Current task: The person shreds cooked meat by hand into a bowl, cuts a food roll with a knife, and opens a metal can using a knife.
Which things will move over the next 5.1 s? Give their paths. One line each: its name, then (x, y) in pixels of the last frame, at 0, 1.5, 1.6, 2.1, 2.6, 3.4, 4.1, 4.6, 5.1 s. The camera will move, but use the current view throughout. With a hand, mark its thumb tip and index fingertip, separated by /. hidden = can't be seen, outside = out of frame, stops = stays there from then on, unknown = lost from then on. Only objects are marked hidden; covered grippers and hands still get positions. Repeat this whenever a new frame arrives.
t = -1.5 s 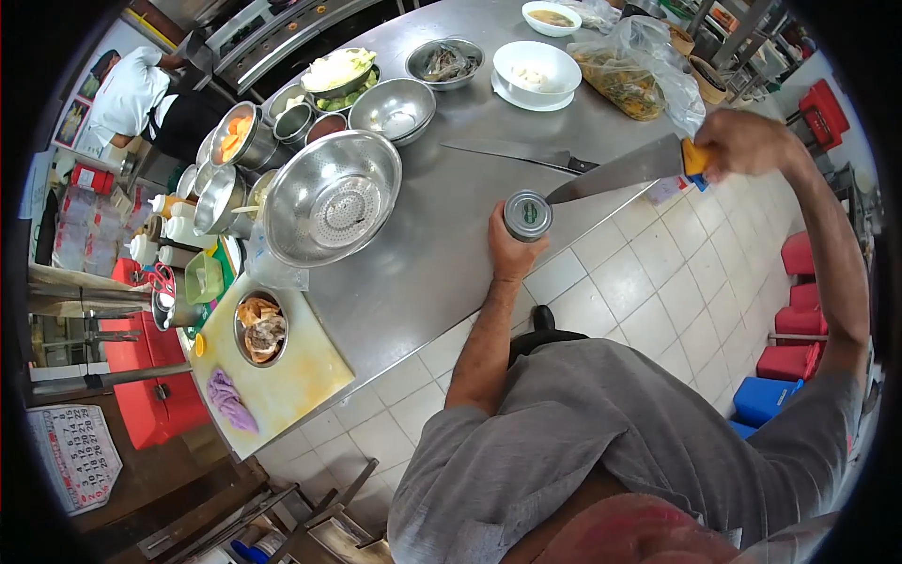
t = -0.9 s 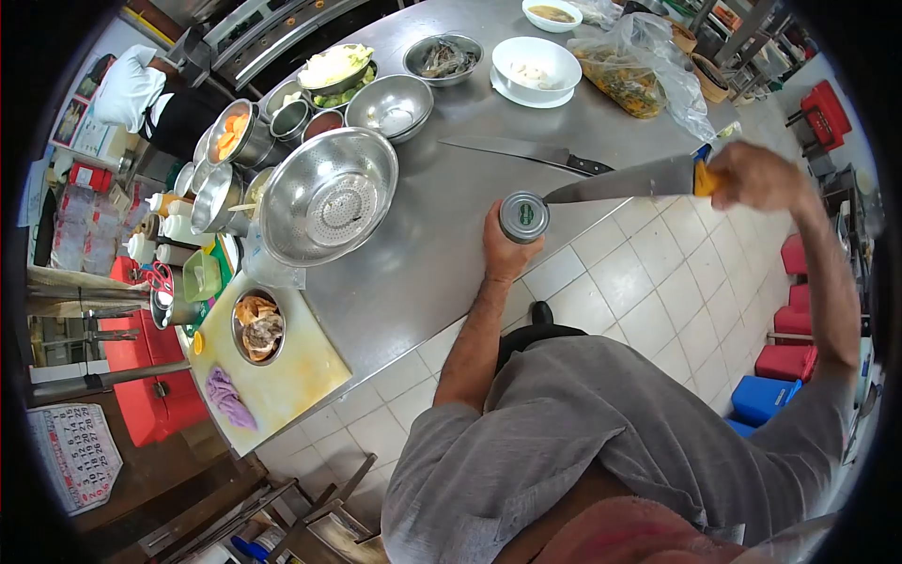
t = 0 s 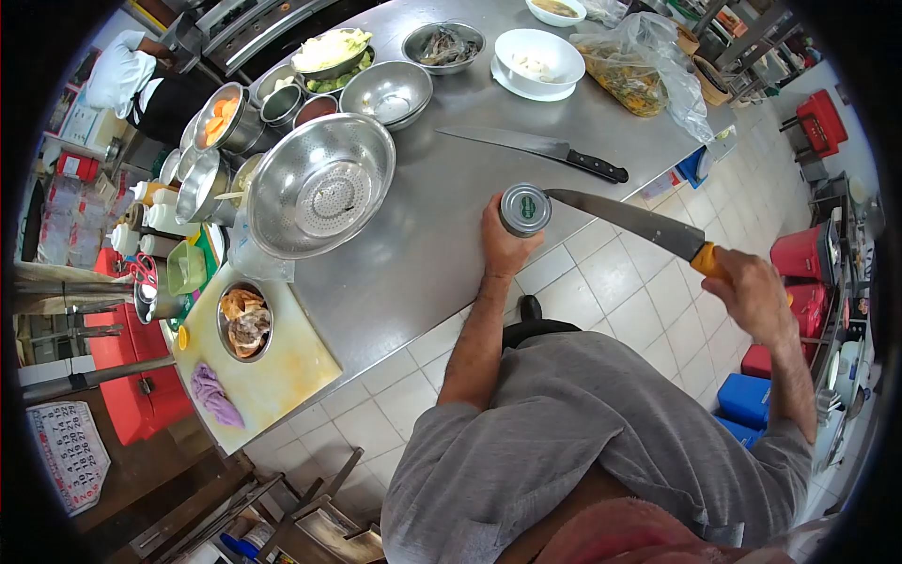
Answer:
long knife with yellow handle: (654, 228) (653, 185) (649, 215) (655, 214) (633, 246) (635, 235) (626, 235) (650, 224) (657, 219)
left hand: (538, 228)/(503, 196) (538, 236)/(508, 196) (539, 237)/(511, 194) (555, 216)/(498, 189) (544, 219)/(504, 185) (543, 226)/(509, 186) (545, 232)/(519, 188) (542, 234)/(499, 182) (551, 213)/(507, 185)
right hand: (711, 286)/(720, 263) (709, 210)/(727, 201) (700, 252)/(710, 247) (704, 259)/(717, 250) (664, 300)/(672, 288) (676, 281)/(684, 271) (665, 291)/(672, 279) (706, 267)/(715, 259) (709, 267)/(717, 260)

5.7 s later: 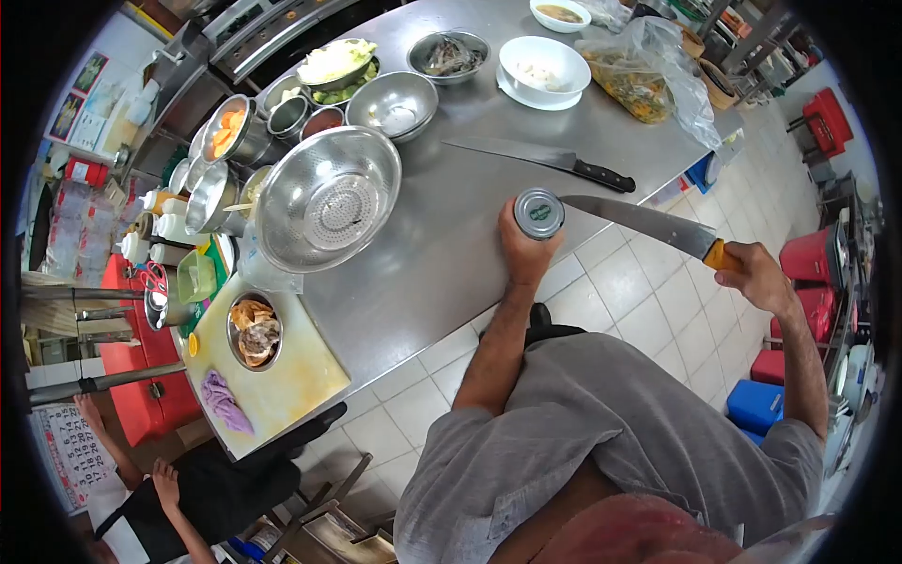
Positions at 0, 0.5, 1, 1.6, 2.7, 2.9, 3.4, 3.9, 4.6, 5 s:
metal can with green label: (538, 214) (538, 214) (536, 215) (555, 219) (551, 228) (545, 227) (546, 228) (542, 216) stops
long knife with yellow handle: (667, 228) (668, 212) (660, 218) (668, 226) (671, 204) (653, 239) (668, 210) (673, 217) (662, 194) (648, 241)
left hand: (558, 226)/(514, 200) (559, 226)/(513, 199) (462, 98)/(464, 91) (456, 112)/(448, 81) (570, 243)/(530, 208) (563, 241)/(522, 206) (561, 245)/(525, 207) (565, 226)/(518, 198) (559, 229)/(516, 199) (557, 231)/(516, 197)
right hand: (723, 280)/(732, 270) (733, 259)/(739, 240) (713, 262)/(717, 242) (713, 265)/(721, 249) (724, 235)/(728, 217) (694, 278)/(701, 261) (722, 240)/(725, 223) (722, 258)/(731, 246) (718, 227)/(717, 199) (687, 287)/(695, 273)

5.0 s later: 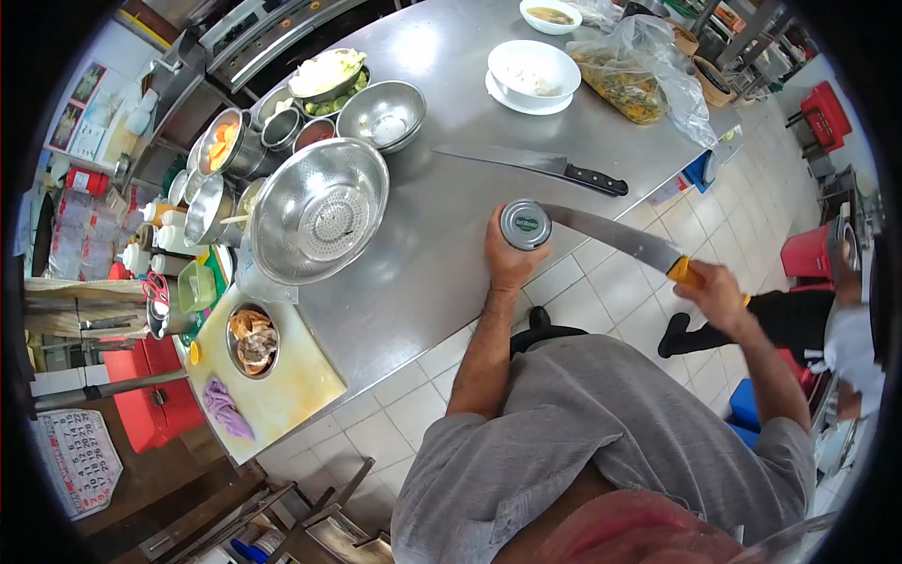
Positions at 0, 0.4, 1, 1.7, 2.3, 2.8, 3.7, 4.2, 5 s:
long knife with yellow handle: (638, 245) (650, 204) (647, 218) (652, 214) (636, 214) (625, 203) (611, 143) (614, 177) (613, 138)
left hand: (546, 238)/(504, 204) (544, 241)/(503, 206) (543, 245)/(504, 208) (542, 247)/(504, 207) (539, 250)/(502, 207) (542, 238)/(478, 225) (539, 220)/(486, 224) (535, 222)/(487, 220) (549, 235)/(499, 223)
right hand: (679, 291)/(688, 277) (705, 230)/(706, 206) (701, 258)/(710, 243) (710, 249)/(715, 231) (683, 244)/(687, 225) (692, 234)/(695, 214) (667, 139)/(646, 110) (674, 195)/(675, 180) (678, 130)/(672, 109)

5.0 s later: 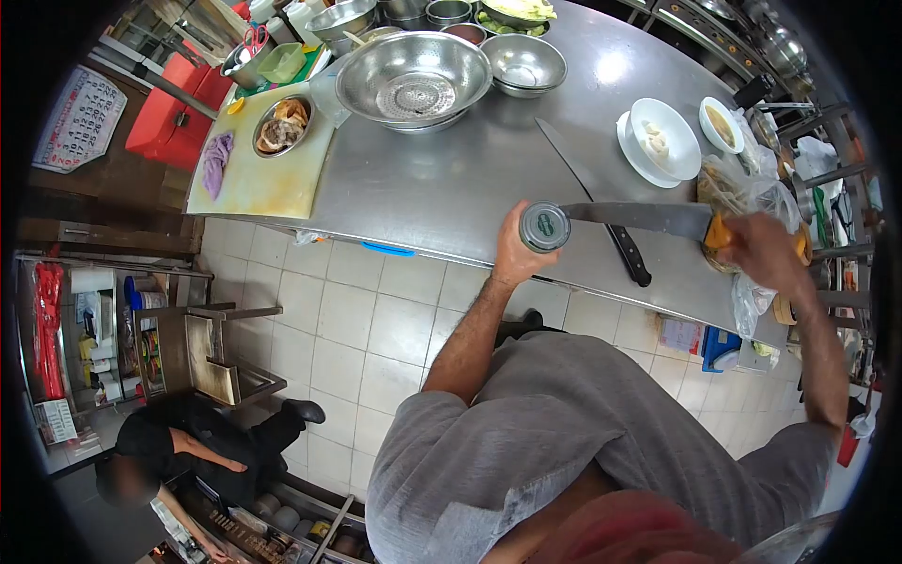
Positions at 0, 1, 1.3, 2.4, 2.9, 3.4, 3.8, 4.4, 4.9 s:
long knife with yellow handle: (668, 219) (655, 218) (652, 208) (644, 267) (668, 230) (646, 259) (667, 247) (646, 269) (659, 260)
left hand: (555, 248)/(527, 202) (555, 268)/(500, 215) (557, 249)/(517, 210) (548, 243)/(516, 211) (560, 258)/(532, 217) (554, 261)/(525, 218) stops
right hand: (726, 262)/(736, 244) (723, 249)/(722, 228) (726, 240)/(722, 209) (673, 312)/(686, 299) (717, 264)/(731, 251) (683, 301)/(692, 283) (718, 287)/(724, 265) (680, 310)/(691, 295) (703, 302)/(707, 279)

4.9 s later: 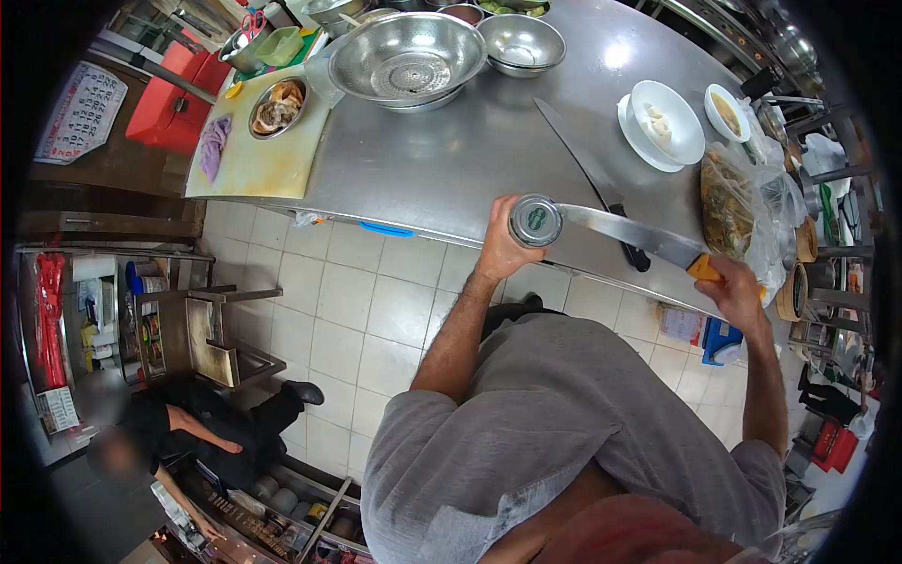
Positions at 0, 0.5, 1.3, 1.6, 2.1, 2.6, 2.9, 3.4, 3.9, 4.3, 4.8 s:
metal can with green label: (534, 221) (537, 219) (522, 220) (515, 221) (456, 191) (406, 131) stops
long knife with yellow handle: (657, 243) (645, 234) (587, 221) (567, 203) (549, 174) (346, 177) (262, 189) (235, 151) (237, 144) (234, 150) (246, 153)
purple cloth: (214, 145) (214, 145) (214, 145) (214, 145) (214, 145) (214, 145) (214, 145) (211, 138) (236, 129) (243, 119) (220, 119)
left hand: (543, 245)/(524, 196) (544, 244)/(523, 194) (541, 255)/(513, 204) (530, 254)/(513, 207) (485, 213)/(443, 181) (289, 210)/(266, 202) (227, 223)/(216, 211) (208, 159)/(205, 141) (221, 146)/(220, 130) (222, 131)/(221, 131) (208, 116)/(201, 113)
right hand: (702, 289)/(707, 265) (684, 271)/(694, 250) (642, 238)/(639, 222) (618, 214)/(616, 203) (606, 234)/(612, 226) (388, 223)/(394, 210) (290, 224)/(292, 215) (248, 185)/(251, 175) (236, 177)/(240, 170) (230, 174)/(233, 166) (253, 187)/(264, 168)

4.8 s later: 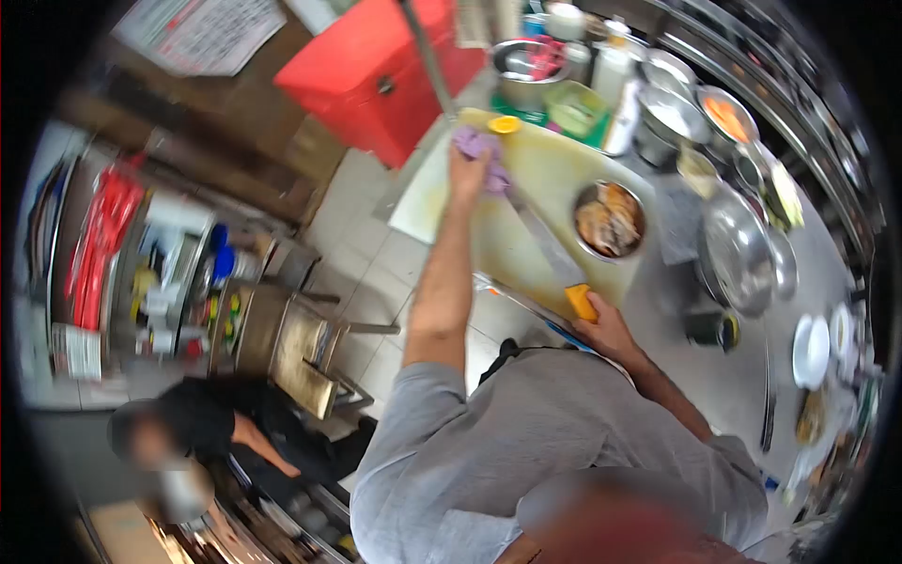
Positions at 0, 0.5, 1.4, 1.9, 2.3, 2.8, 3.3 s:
metal can with green label: (710, 330) (710, 330) (712, 334) (702, 327) (691, 326) (687, 336) (711, 376)
long knife with yellow handle: (552, 251) (563, 236) (575, 251) stops
small steel bowl of cooked meat: (610, 220) (610, 221) (611, 191) stops
left hand: (488, 150)/(473, 136) (580, 240)/(566, 201) (592, 253)/(572, 217) (524, 318)/(498, 301) (282, 490)/(188, 450) unknown
right hand: (580, 321)/(586, 295) (590, 299)/(600, 277) (696, 343)/(721, 323) (683, 336)/(707, 314) (669, 335)/(698, 311) (668, 347)/(701, 330) (690, 389)/(727, 362)

